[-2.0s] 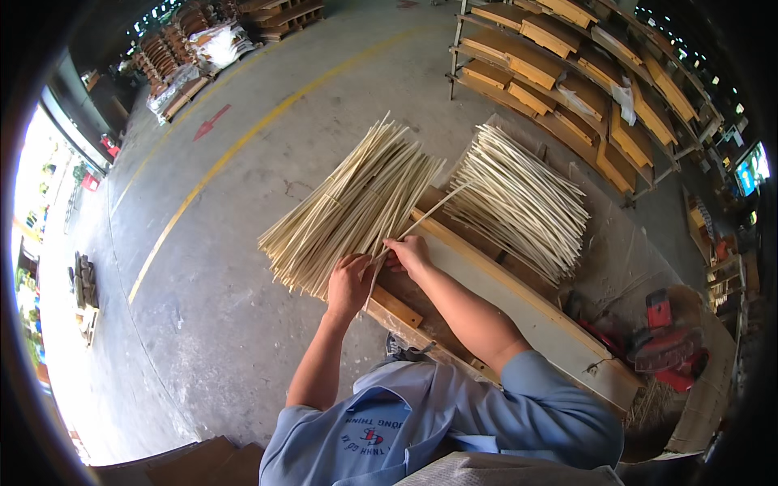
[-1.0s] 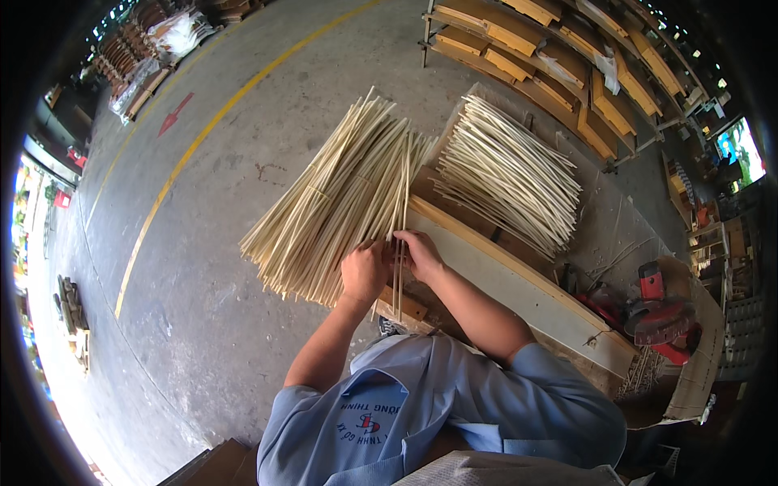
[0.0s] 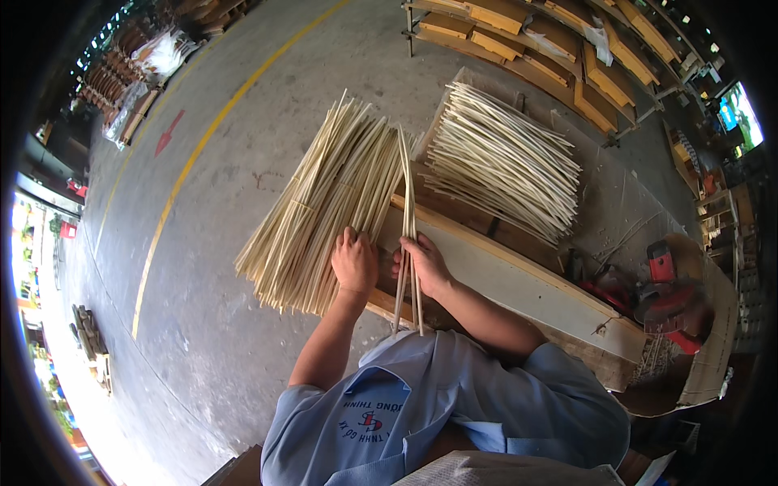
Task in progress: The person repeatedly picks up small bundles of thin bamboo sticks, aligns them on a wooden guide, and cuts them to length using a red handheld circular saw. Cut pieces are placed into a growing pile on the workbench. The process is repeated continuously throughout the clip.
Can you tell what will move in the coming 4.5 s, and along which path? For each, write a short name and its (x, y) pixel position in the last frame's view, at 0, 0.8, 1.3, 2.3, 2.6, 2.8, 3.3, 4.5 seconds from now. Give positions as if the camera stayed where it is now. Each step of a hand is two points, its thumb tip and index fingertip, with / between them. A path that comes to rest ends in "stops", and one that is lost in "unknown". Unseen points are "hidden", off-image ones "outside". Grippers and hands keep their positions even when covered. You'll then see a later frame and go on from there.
small bundle of bamboo sticks: (408, 231) (413, 221) (533, 218) (602, 314) (591, 302) (583, 299) (575, 280) (557, 290)
left hand: (372, 246)/(364, 244) (375, 254)/(371, 256) (482, 268)/(473, 256) (612, 354)/(617, 346) (609, 336)/(604, 333) (608, 336)/(604, 335) (598, 321)/(598, 316) (588, 328)/(585, 316)
right hand: (403, 237)/(401, 244) (403, 231)/(399, 235) (516, 253)/(510, 251) (553, 331)/(561, 313) (526, 321)/(532, 300) (523, 316)/(529, 300) (521, 311)/(515, 309) (513, 308)/(507, 303)

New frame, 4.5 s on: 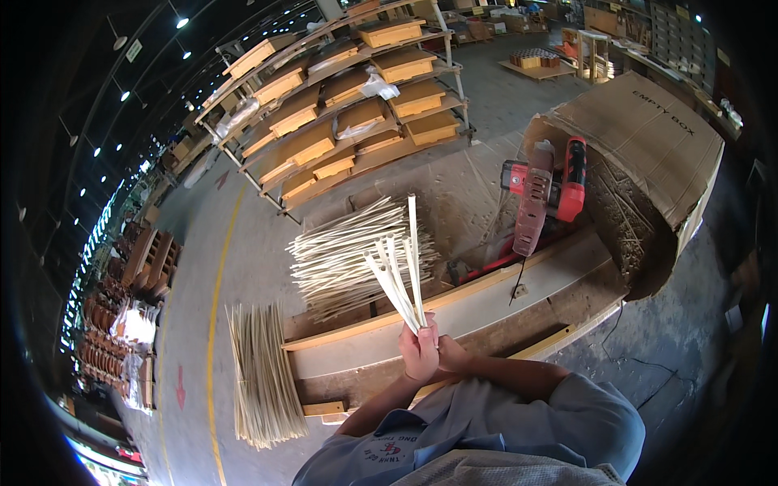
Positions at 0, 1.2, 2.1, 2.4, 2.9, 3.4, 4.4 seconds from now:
small bundle of bamboo sticks: (415, 316) (381, 312) (453, 328) (442, 318) (449, 313) stops
left hand: (423, 327)/(430, 316) (431, 338)/(429, 335) (448, 334)/(439, 331) (441, 327)/(431, 333) (449, 315)/(441, 325) (441, 320)/(423, 324) (438, 318)/(419, 325)
right hand: (420, 352)/(418, 351) (423, 343)/(422, 336) (486, 326)/(487, 310) (479, 324)/(475, 304) (485, 315)/(482, 294) stops

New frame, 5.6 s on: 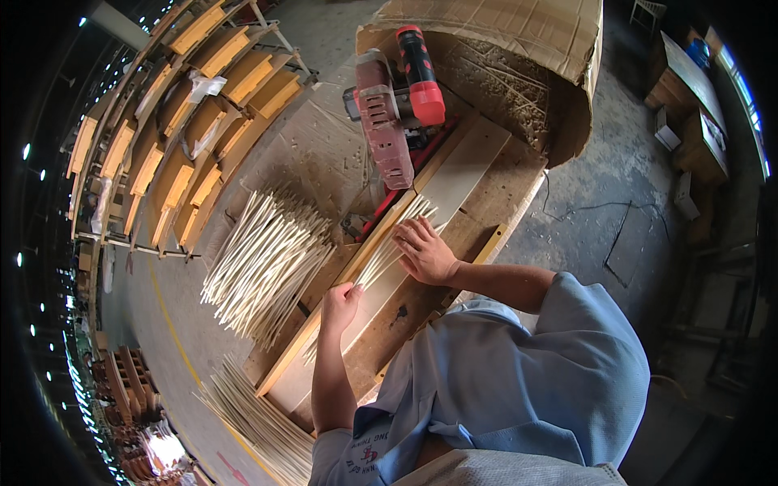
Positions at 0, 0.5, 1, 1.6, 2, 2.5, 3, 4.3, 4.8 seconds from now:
left hand: (362, 285)/(348, 299) (359, 284)/(349, 299) (357, 285)/(347, 291) (389, 258)/(388, 251) (394, 244)/(397, 232) stops
right hand: (403, 262)/(392, 237) (401, 261)/(395, 231) (400, 254)/(392, 229) (404, 249)/(396, 226) (408, 248)/(397, 226) (431, 204)/(432, 191) (428, 208)/(428, 203) stops

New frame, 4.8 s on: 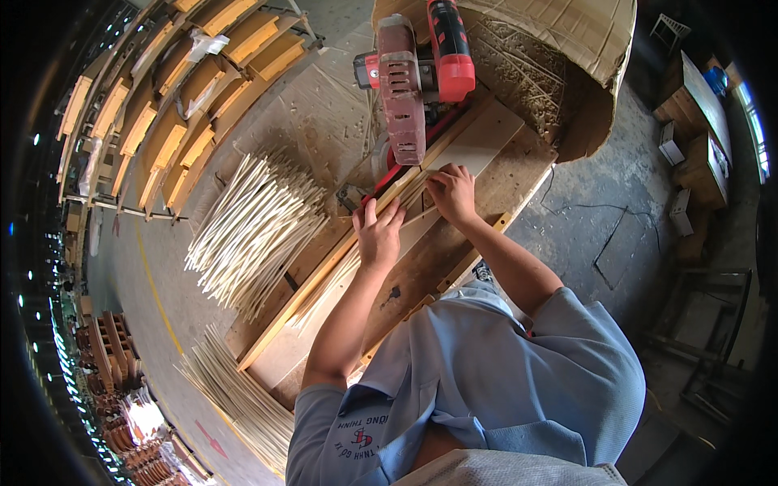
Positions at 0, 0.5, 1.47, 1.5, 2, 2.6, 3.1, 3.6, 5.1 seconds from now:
right hand: (428, 183)/(429, 178) (429, 182)/(430, 173) (428, 184)/(428, 174) (428, 184)/(429, 174) (427, 182)/(428, 174) (427, 183)/(428, 174) (427, 181)/(427, 173) (427, 182)/(428, 174) (437, 199)/(435, 194)

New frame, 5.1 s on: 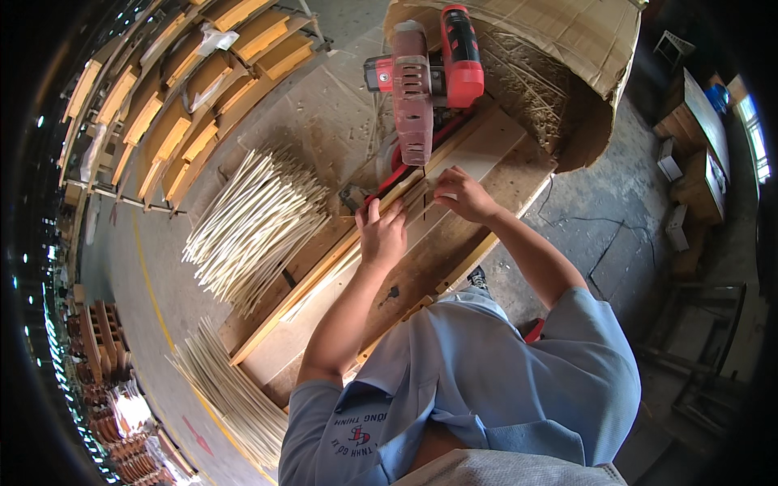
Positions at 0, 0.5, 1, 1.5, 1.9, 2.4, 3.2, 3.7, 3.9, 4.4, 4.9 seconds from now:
right hand: (438, 202)/(436, 198) (428, 196)/(427, 185) (430, 193)/(426, 183) (430, 186)/(427, 182) (430, 182)/(427, 181) (430, 184)/(430, 182) (431, 181)/(430, 178) (431, 186)/(431, 181) (430, 187)/(432, 183) (433, 200)/(429, 187) (429, 201)/(431, 200)

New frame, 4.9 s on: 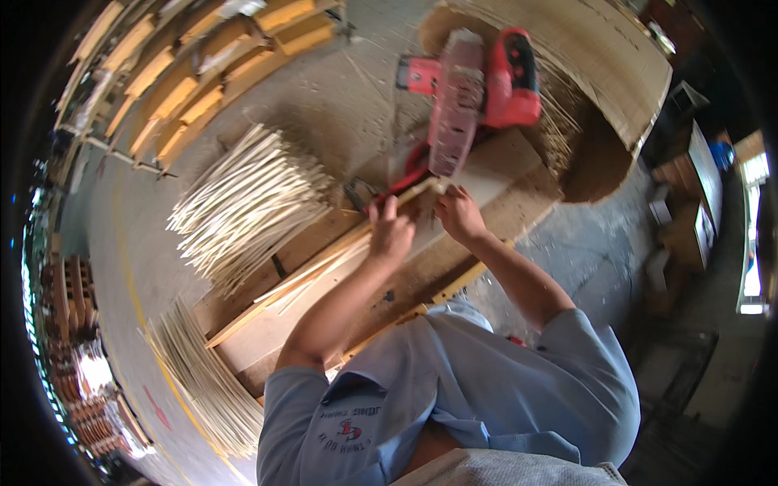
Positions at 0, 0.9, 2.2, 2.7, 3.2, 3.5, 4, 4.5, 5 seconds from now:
red circular saw: (469, 90) (469, 90) (469, 90) (469, 90) (469, 90) (470, 90) (463, 110) (470, 130) (469, 135)
left hand: (414, 228)/(417, 215) (429, 217)/(429, 201) (415, 222)/(420, 211) (416, 222)/(419, 212) (409, 220)/(414, 206) (412, 216)/(418, 204) (405, 218)/(413, 208) stops
right hand: (440, 210)/(442, 209) (445, 197)/(455, 201) (438, 203)/(440, 192) (442, 197)/(449, 198) (499, 52)/(510, 39) (496, 44)/(488, 44) (496, 64)/(483, 54) (488, 124)/(483, 114) (488, 147)/(483, 136)

